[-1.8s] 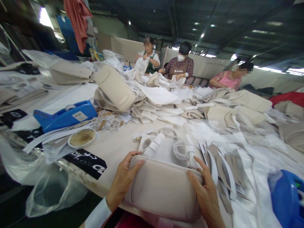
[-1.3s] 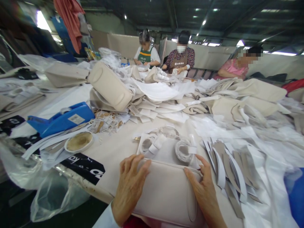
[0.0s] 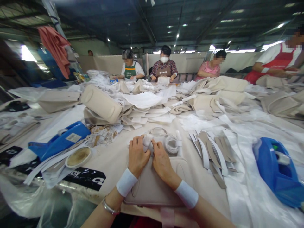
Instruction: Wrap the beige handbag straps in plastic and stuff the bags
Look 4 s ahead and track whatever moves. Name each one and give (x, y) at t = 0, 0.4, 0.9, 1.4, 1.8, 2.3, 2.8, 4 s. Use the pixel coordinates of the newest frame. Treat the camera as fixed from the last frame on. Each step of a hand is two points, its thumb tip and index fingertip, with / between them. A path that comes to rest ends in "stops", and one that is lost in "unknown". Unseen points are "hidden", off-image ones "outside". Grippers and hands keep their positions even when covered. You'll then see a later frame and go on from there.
beige handbag with coiled straps: (154, 179) (154, 178) (152, 178) (152, 177) (152, 177) (153, 181) (163, 176) (161, 178)
translucent white plastic strip: (168, 217) (168, 217) (168, 217) (168, 217) (168, 217) (168, 217) (164, 131) (160, 144)
left hand: (146, 149)/(145, 136) (147, 149)/(147, 136) (144, 146)/(145, 139) (144, 143)/(142, 137) (148, 141)/(145, 131) (150, 146)/(155, 134) (163, 154)/(161, 143) (161, 154)/(163, 147)
right hand: (158, 156)/(151, 141) (158, 155)/(152, 141) (158, 156)/(152, 141) (158, 155)/(152, 141) (158, 155)/(153, 141) (158, 153)/(153, 141) (164, 136)/(161, 128) (160, 150)/(158, 149)

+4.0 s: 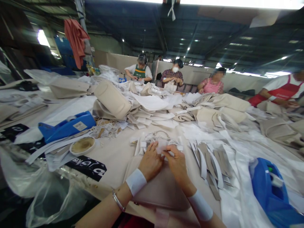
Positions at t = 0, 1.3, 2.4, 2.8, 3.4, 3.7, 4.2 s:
beige handbag with coiled straps: (161, 179) (161, 173) (159, 174) (158, 174) stops
translucent white plastic strip: (162, 147) (159, 166) (160, 161) (160, 161) (160, 168) (159, 169) (160, 166)
left hand: (163, 156)/(165, 150) (157, 153)/(164, 149) (154, 186)/(163, 179) (154, 186)/(164, 179) (155, 189)/(163, 180) (155, 188)/(163, 178) (152, 187)/(164, 179)
right hand: (164, 151)/(162, 151) (161, 182)/(156, 189) (164, 224)/(155, 212) (161, 215)/(154, 212) (144, 219)/(140, 221) (147, 216)/(142, 222) (156, 187)/(152, 195)

